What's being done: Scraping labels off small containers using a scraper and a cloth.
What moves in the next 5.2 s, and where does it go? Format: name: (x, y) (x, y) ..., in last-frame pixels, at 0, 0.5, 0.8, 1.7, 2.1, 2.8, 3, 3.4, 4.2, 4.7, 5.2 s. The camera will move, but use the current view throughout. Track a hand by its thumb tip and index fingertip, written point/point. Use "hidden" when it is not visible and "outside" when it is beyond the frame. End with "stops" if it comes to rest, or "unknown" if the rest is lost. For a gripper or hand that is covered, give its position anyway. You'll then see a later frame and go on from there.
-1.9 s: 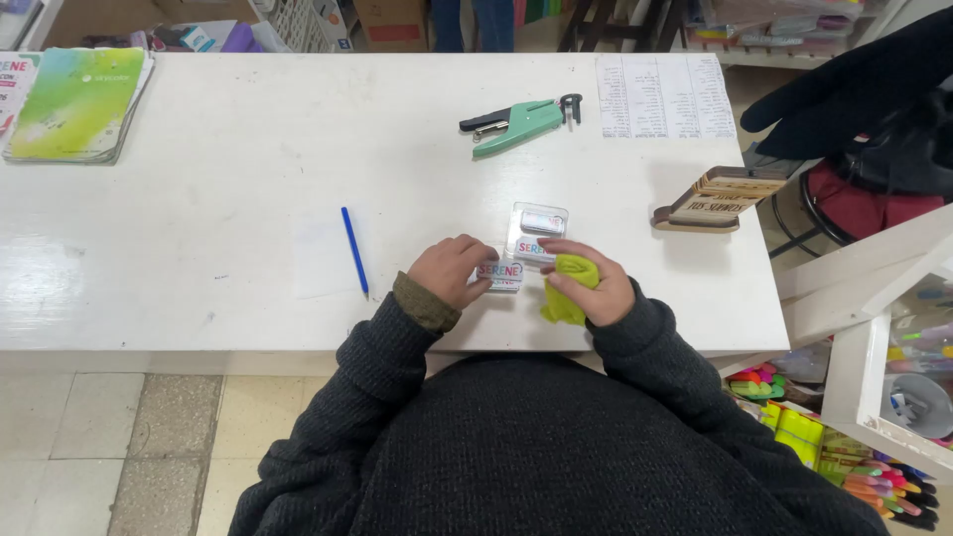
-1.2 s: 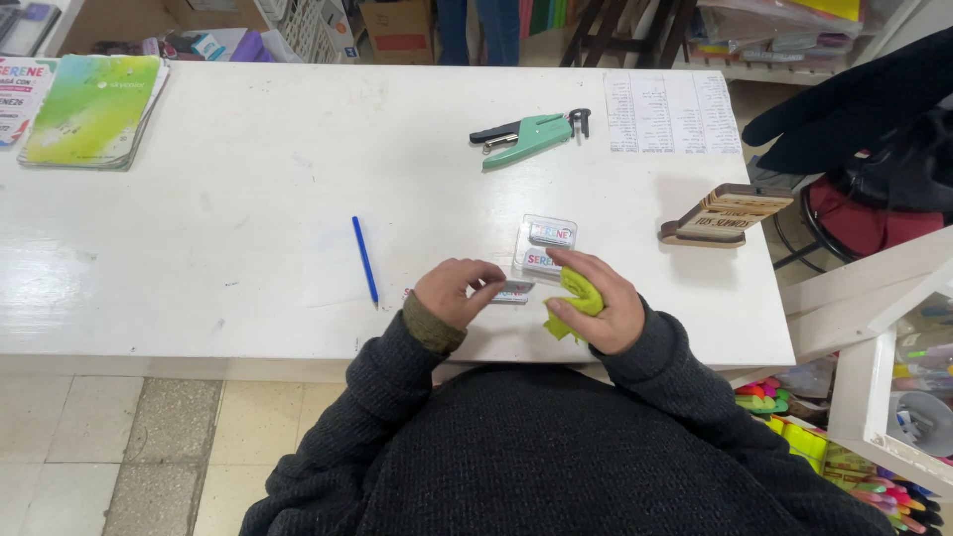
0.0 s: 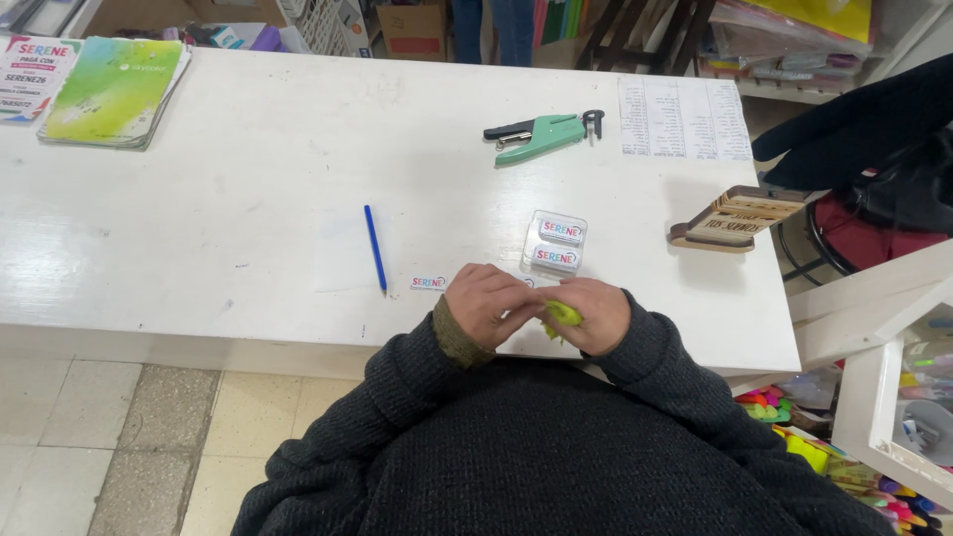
yellow-green cloth: (561, 314) (619, 255) (621, 257) (618, 258) (617, 258) (616, 262) (612, 263) (605, 267) (607, 280) (597, 293) (574, 298)
SERENE name tag: hidden (551, 214) (563, 229) stops
SERENE name tag: (524, 281) (524, 281) (524, 281) (524, 281) (524, 281) (524, 281) (524, 281) (515, 282) (530, 292) (535, 293) (545, 289)
left hand: (536, 311)/(537, 298) (531, 212)/(528, 212) (548, 223)/(540, 219) (561, 240)/(563, 224) (562, 239)/(560, 226) (563, 230)/(556, 215) (514, 264)/(504, 254) (496, 295)/(491, 276) (511, 297)/(513, 278) (516, 293)/(527, 268) (526, 291)/(521, 284)
right hand: (543, 320)/(538, 294) (611, 239)/(612, 224) (606, 243)/(611, 228) (602, 246)/(608, 229) (602, 248)/(606, 231) (599, 251)/(604, 234) (594, 254)/(602, 233) (588, 260)/(593, 239) (594, 269)/(602, 246) (580, 293)/(594, 268) (556, 305)/(559, 269)

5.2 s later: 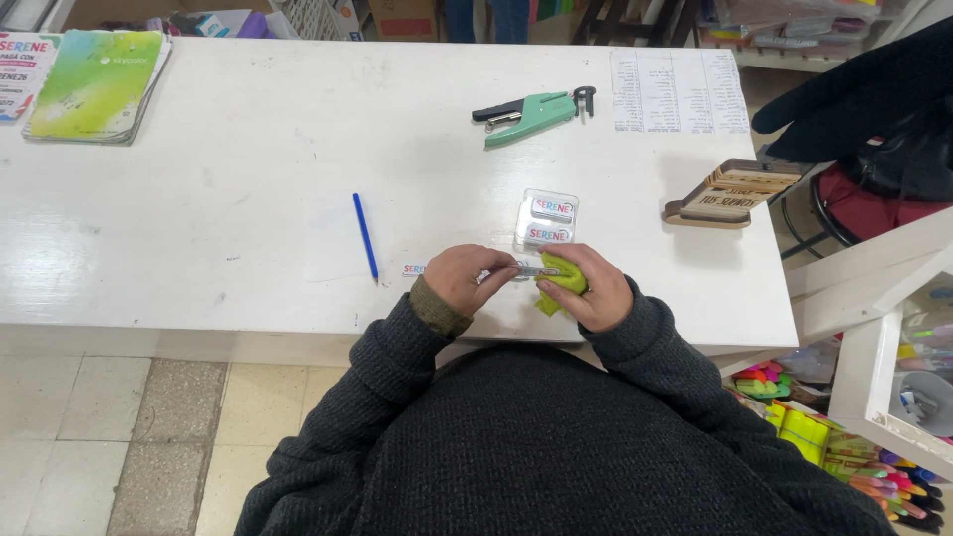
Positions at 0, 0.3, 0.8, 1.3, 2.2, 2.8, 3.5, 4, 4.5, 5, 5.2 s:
yellow-green cloth: (561, 278) (572, 267) (557, 291) (560, 291) (606, 239) (601, 239) (601, 241) (600, 243) (569, 284) (584, 271) (532, 295)
SERENE name tag: (530, 270) (524, 267) hidden hidden (554, 200) (558, 201) (547, 200) stops
SERENE name tag: hidden (509, 272) (509, 272) (509, 272) (509, 272) (509, 272) (509, 272) (509, 264) (528, 269) (510, 264) (507, 294)
left hand: (512, 273)/(508, 266) (505, 269)/(498, 267) (539, 289)/(530, 279) (544, 288)/(541, 279) (539, 194)/(531, 189) (549, 201)/(536, 198) (518, 215)/(506, 216) (490, 272)/(486, 255) (513, 278)/(518, 252) (491, 268)/(490, 258) (506, 296)/(504, 297)
right hand: (544, 286)/(546, 250) (556, 271)/(564, 238) (541, 295)/(541, 266) (546, 297)/(538, 255) (596, 230)/(601, 212) (592, 232)/(596, 215) (590, 235)/(597, 215) (587, 240)/(595, 218) (553, 274)/(554, 247) (572, 264)/(588, 225) (513, 318)/(515, 247)

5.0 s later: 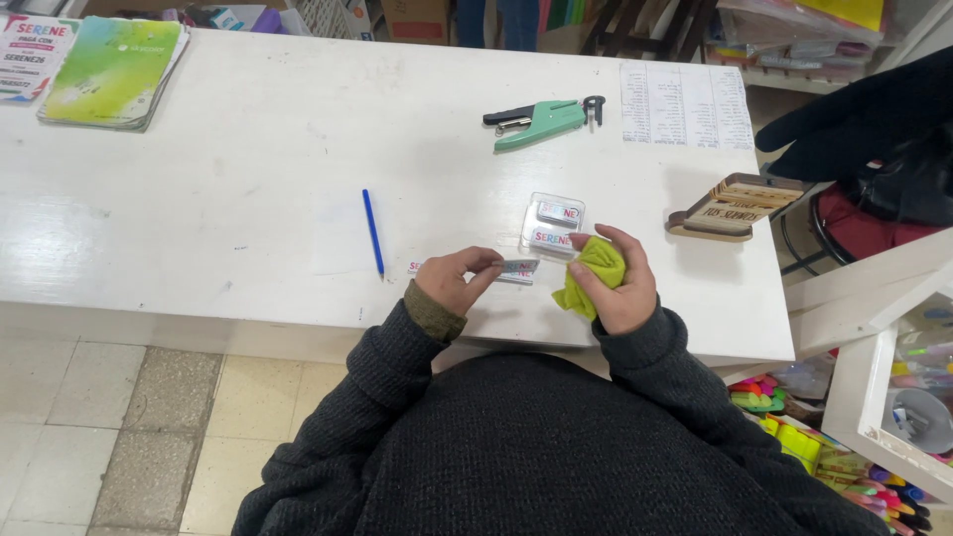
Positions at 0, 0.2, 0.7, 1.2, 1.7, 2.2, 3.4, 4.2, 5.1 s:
yellow-green cloth: (590, 275) (538, 298) (453, 323) (304, 381) (240, 422) (208, 485) (283, 480) (349, 407) (576, 289)
SERENE name tag: (515, 266) (510, 298) (389, 355) (247, 423) (79, 503) hidden (203, 519) (259, 417) (492, 256)
left hand: (497, 270)/(496, 259) (512, 298)/(509, 298) (426, 334)/(422, 326) (264, 405)/(258, 401) (89, 499)/(90, 493) (158, 522)/(151, 518) (233, 502)/(223, 499) (242, 420)/(242, 415) (470, 260)/(468, 252)
right hand: (578, 269)/(595, 231) (518, 320)/(523, 249) (449, 334)/(427, 303) (297, 396)/(266, 374) (222, 435)/(217, 414) (210, 502)/(171, 480) (272, 492)/(258, 462) (329, 417)/(325, 380) (561, 288)/(563, 262)

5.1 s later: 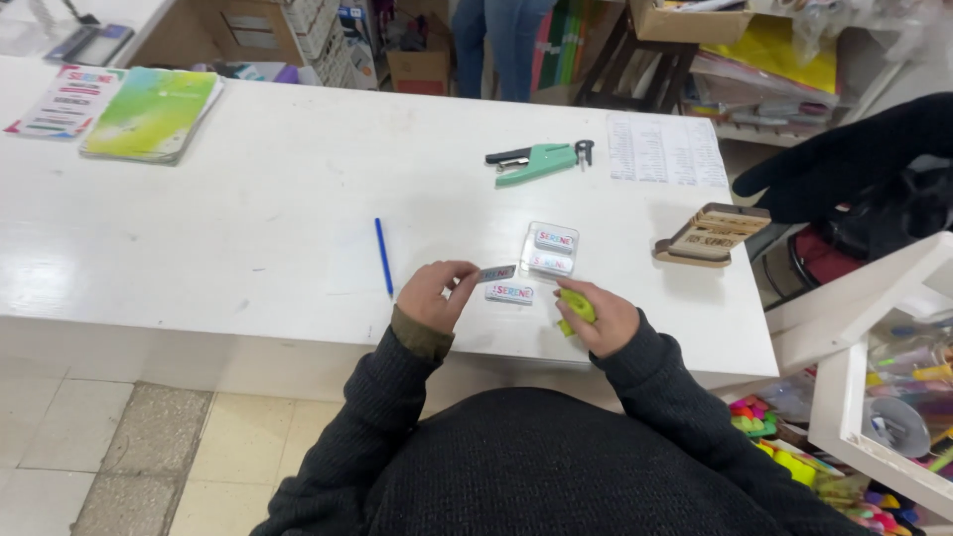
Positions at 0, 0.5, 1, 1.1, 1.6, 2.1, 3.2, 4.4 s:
yellow-green cloth: (575, 310) (602, 279) (601, 280) (600, 281) (603, 283) (600, 284) (563, 301) (555, 299)
SERENE name tag: (496, 274) (554, 225) (556, 235) stops
left hand: (475, 278)/(473, 272) (544, 219)/(531, 216) (545, 227)/(531, 222) (547, 226)/(534, 223) (573, 240)/(539, 253) (530, 252)/(512, 246) (508, 302)/(499, 287) (512, 289)/(512, 283)
right hand: (561, 308)/(562, 284) (593, 268)/(594, 252) (591, 274)/(592, 256) (589, 274)/(592, 257) (591, 275)/(594, 258) (590, 279)/(592, 262) (552, 299)/(553, 276) (538, 300)/(539, 278)

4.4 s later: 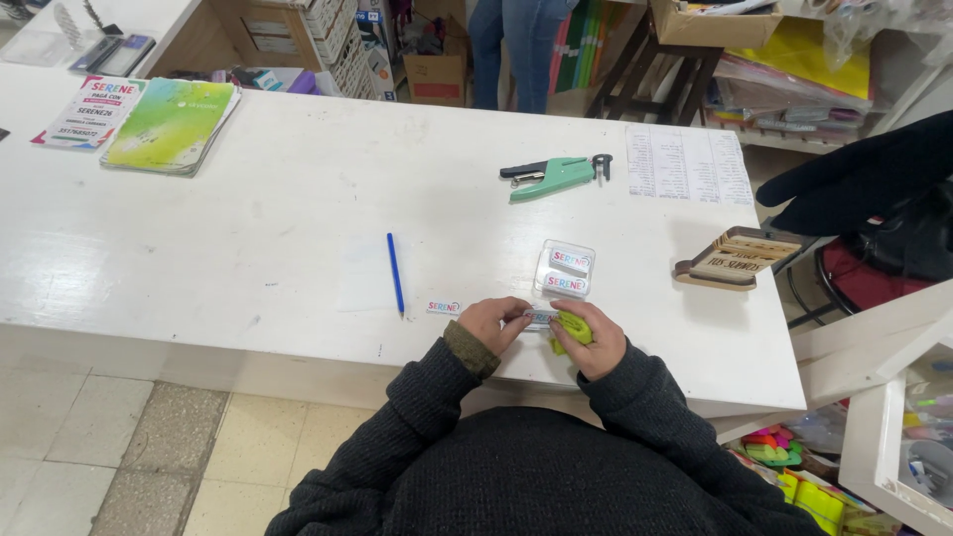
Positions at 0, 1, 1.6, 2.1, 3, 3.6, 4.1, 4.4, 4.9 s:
yellow-green cloth: (572, 329) (572, 331) (551, 352) (476, 371) (223, 482) (144, 433) (133, 315) (92, 313) (114, 332)
SERENE name tag: (536, 316) (535, 313) hidden hidden (221, 479) (92, 439) (17, 322) (89, 326) (74, 328)
left hand: (528, 318)/(528, 310) (520, 321)/(516, 316) (537, 358)/(539, 353) (444, 370)/(448, 358) (213, 481)/(219, 471) (83, 444)/(75, 438) outside (95, 322)/(98, 313) (52, 332)/(50, 324)
right hand: (554, 329)/(556, 306) (558, 329)/(560, 308) (536, 368)/(533, 316) (468, 370)/(460, 350) (210, 508)/(190, 442) (122, 445)/(117, 427) (111, 320)/(114, 305) (77, 331)/(59, 294) (92, 340)/(93, 327)

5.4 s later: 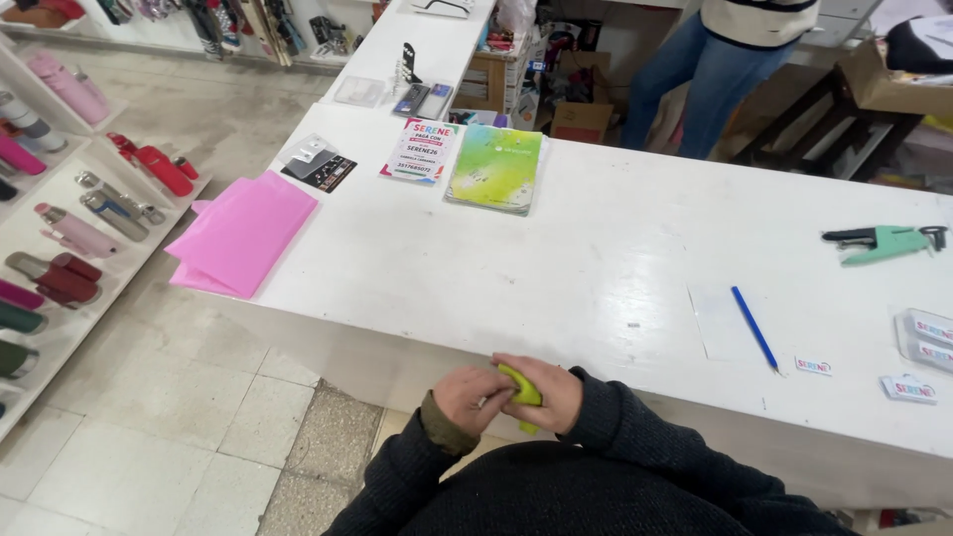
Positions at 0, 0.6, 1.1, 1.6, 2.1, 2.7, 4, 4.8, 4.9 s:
yellow-green cloth: (523, 390) (558, 375) (526, 389) (532, 360) (539, 382) (533, 373) (512, 407) (547, 475) (578, 488)
SERENE name tag: (497, 393) (472, 336) (495, 377) (491, 353) (515, 369) (510, 373) (487, 390) (529, 464) (561, 474)
left hand: (506, 391)/(510, 384) (442, 334)/(440, 325) (500, 380)/(502, 370) (468, 351)/(468, 345) (509, 370)/(510, 362) (506, 372)/(509, 362) (464, 388)/(464, 380) (524, 469)/(527, 458) (552, 473)/(556, 465)
right hand: (504, 408)/(494, 357) (546, 370)/(542, 345) (508, 392)/(501, 372) (520, 363)/(519, 318) (519, 383)/(515, 366) (515, 391)/(514, 328) (494, 409)/(488, 386) (524, 478)/(522, 444) (555, 489)/(551, 451)

